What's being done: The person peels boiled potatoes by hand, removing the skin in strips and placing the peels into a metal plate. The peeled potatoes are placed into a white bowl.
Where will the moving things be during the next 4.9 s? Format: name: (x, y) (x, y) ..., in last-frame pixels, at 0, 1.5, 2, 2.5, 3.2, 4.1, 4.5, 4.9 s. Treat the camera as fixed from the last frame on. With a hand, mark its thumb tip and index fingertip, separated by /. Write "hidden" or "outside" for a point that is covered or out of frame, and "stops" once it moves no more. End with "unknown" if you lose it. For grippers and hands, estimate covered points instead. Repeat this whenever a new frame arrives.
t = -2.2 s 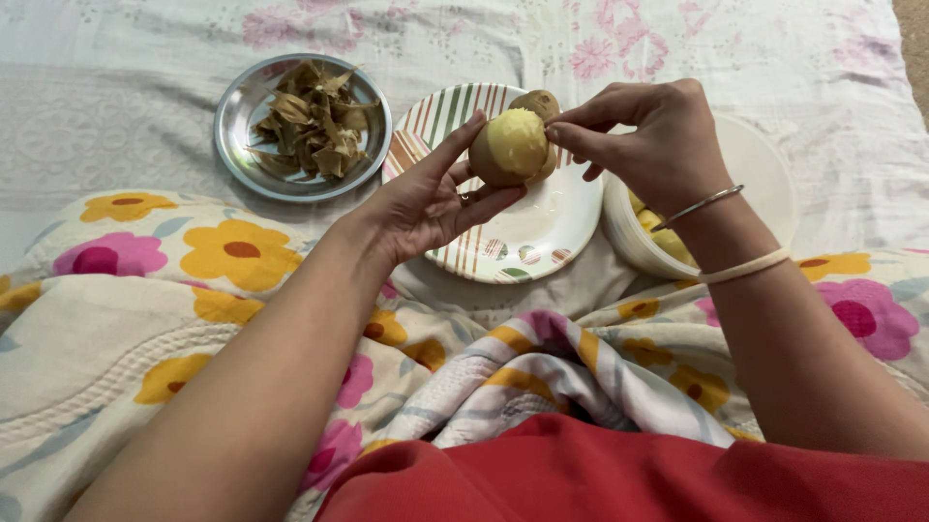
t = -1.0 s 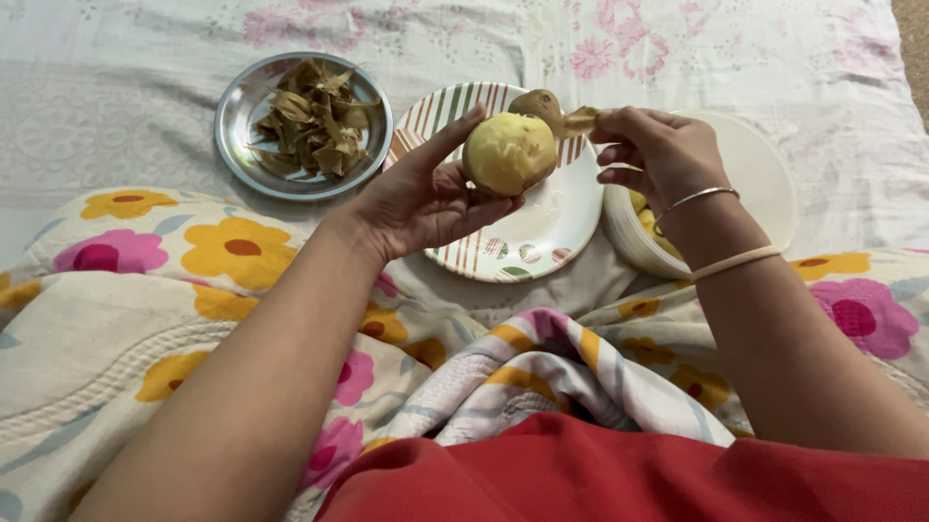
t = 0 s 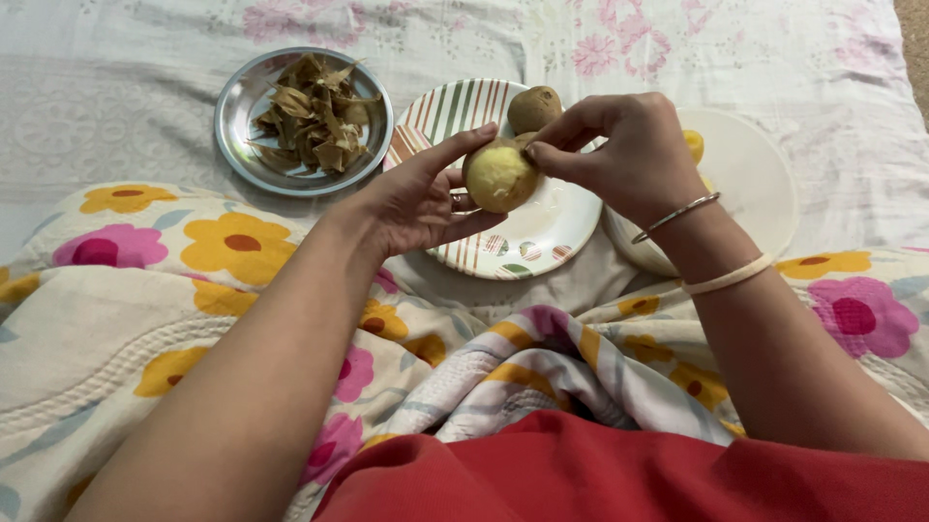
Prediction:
partly peeled boiled potato: (501, 175) (502, 189) (500, 183) (498, 179) (488, 215) (480, 204) stops
small strip of potato peel: (530, 149) (539, 164) (564, 144) (565, 142) (578, 119) (533, 115) (540, 113) (532, 124)
left hand: (487, 131)/(506, 174) (491, 146)/(506, 189) (475, 142)/(507, 163) (473, 141)/(499, 152) (509, 193)/(493, 182) (457, 79)/(454, 74) (296, 63)/(288, 52) (320, 61)/(332, 33)
right hand: (541, 152)/(548, 138) (542, 151)/(543, 151) (586, 123)/(574, 135) (592, 122)/(579, 132) (605, 102)/(599, 115) (591, 103)/(559, 112) (596, 102)/(568, 104) (598, 104)/(567, 108)

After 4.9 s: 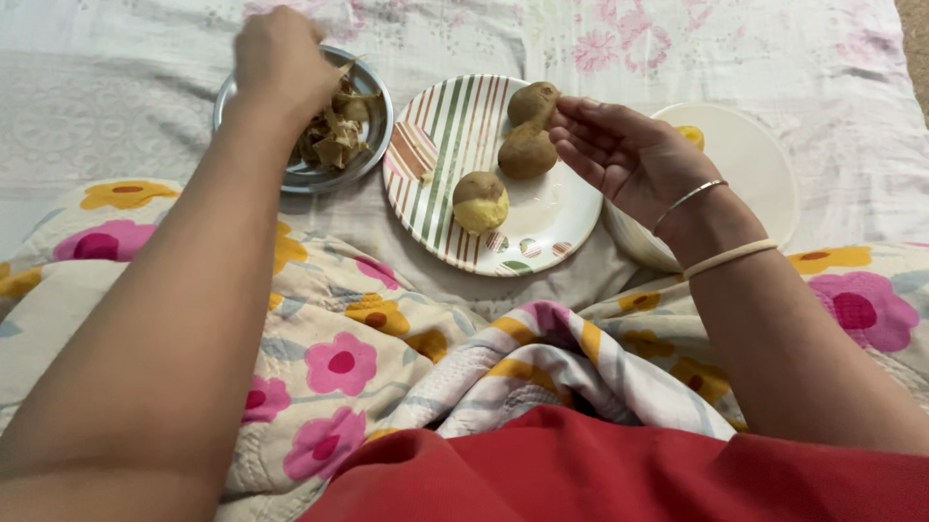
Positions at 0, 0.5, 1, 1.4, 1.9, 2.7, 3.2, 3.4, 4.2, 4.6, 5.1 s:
partly peeled boiled potato: (480, 202) (480, 202) (480, 202) (480, 202) (480, 202) (492, 184) (510, 156) (509, 156) (502, 161) (508, 155) (488, 134)
small strip of potato peel: (534, 123) (480, 171) hidden hidden hidden hidden hidden hidden hidden hidden hidden
large piece of potato peel: hidden hidden hidden hidden hidden hidden hidden hidden hidden (546, 143) (585, 119)
left hand: (323, 59)/(335, 31) (480, 124)/(469, 120) (476, 172)/(453, 140) (366, 81)/(353, 72) (379, 78)/(377, 47) (514, 186)/(495, 171) (509, 153)/(519, 140) (503, 141)/(515, 149) (502, 134)/(511, 157) (500, 128)/(501, 159) (457, 96)/(501, 141)
right hand: (600, 104)/(569, 107) (634, 107)/(606, 116) (576, 166)/(556, 174) (577, 163)/(556, 173) (564, 163)/(545, 173) (563, 167)/(544, 177) (568, 130)/(552, 139) (564, 131)/(552, 134) (539, 154)/(549, 142) (555, 135)/(553, 150) (612, 116)/(596, 135)

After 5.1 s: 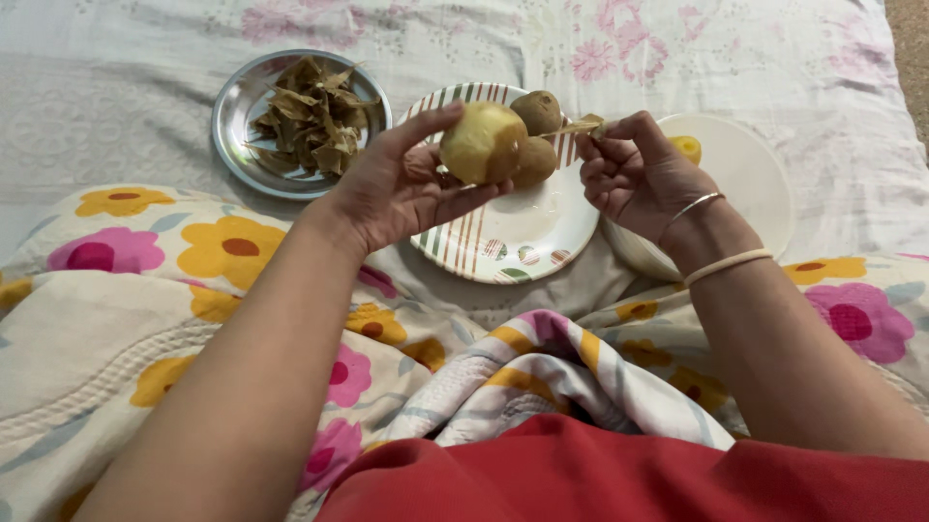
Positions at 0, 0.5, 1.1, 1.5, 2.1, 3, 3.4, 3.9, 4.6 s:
partly peeled boiled potato: (483, 142) (483, 132) (504, 151) (503, 155) (507, 150) (481, 122) (485, 138) (498, 148) (498, 157)
large piece of potato peel: (581, 126) (602, 117) (537, 135) (536, 140) (551, 132) (608, 111) (619, 107) (586, 121) (529, 123)
left hand: (452, 103)/(496, 148) (444, 112)/(474, 128) (476, 143)/(500, 129) (482, 149)/(493, 130) (485, 128)/(495, 143) (441, 99)/(488, 120) (450, 118)/(480, 129) (472, 132)/(497, 131) (491, 151)/(504, 143)
right hand: (607, 123)/(591, 142) (632, 117)/(620, 135) (548, 140)/(554, 128) (540, 146)/(549, 135) (568, 136)/(564, 150) (653, 102)/(650, 124) (666, 100)/(658, 116) (629, 108)/(617, 118) (540, 130)/(546, 122)

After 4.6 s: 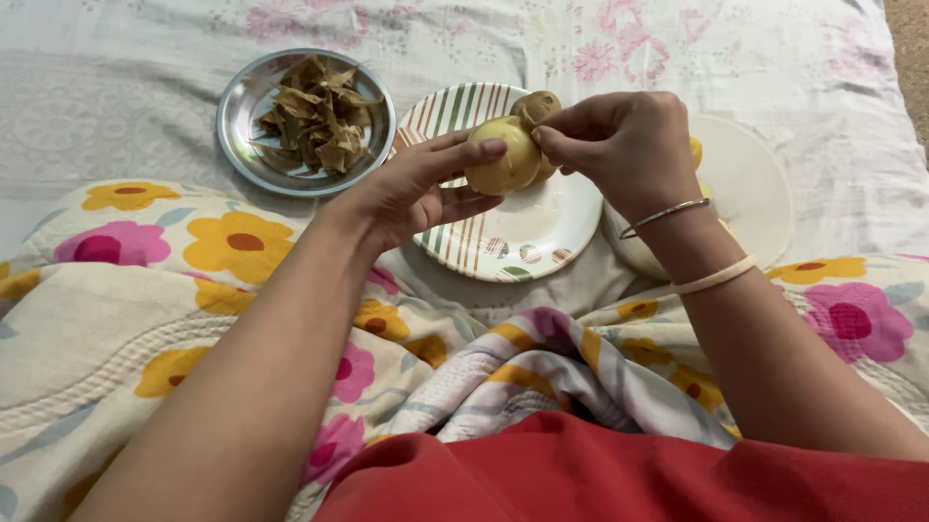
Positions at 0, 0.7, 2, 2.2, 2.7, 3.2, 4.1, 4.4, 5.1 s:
partly peeled boiled potato: (502, 155) (505, 167) (491, 138) (491, 136) (496, 144) (504, 128) (494, 123) (489, 124) (499, 150)
large piece of potato peel: (533, 122) (548, 132) (532, 145) (530, 149) (536, 145) (553, 130) (569, 119) (597, 112) (549, 117)
left hand: (495, 149)/(507, 142) (491, 157)/(500, 165) (472, 125)/(493, 136) (474, 120)/(493, 131) (483, 128)/(500, 137) (467, 104)/(515, 133) (463, 105)/(497, 123) (454, 103)/(491, 120) (480, 135)/(502, 141)
right hand: (544, 129)/(550, 120) (564, 131)/(558, 135) (538, 134)/(541, 135) (538, 129)/(539, 126) (544, 138)/(549, 140) (578, 119)/(582, 135) (609, 107)/(617, 125) (637, 102)/(640, 118) (580, 109)/(581, 115)

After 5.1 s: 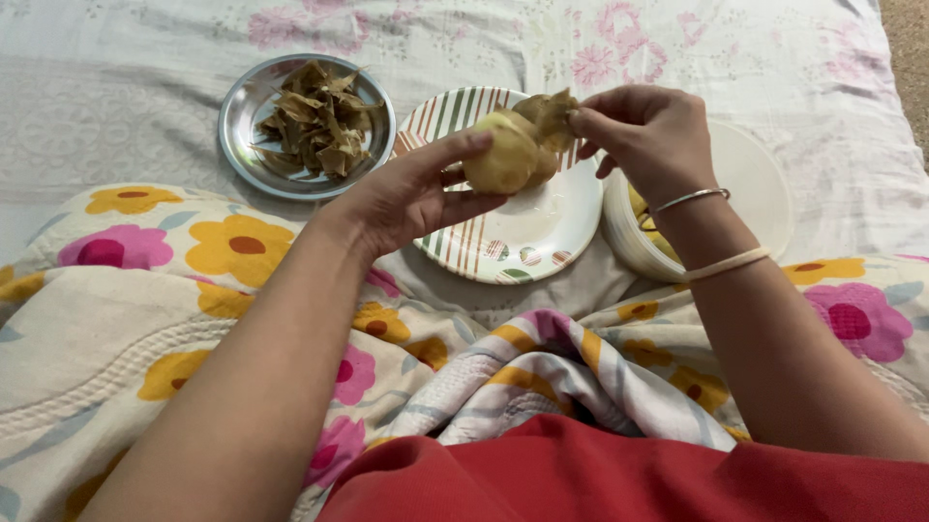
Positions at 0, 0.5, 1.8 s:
right hand: (580, 111)/(581, 117) (545, 132)/(550, 119) (561, 121)/(568, 119)

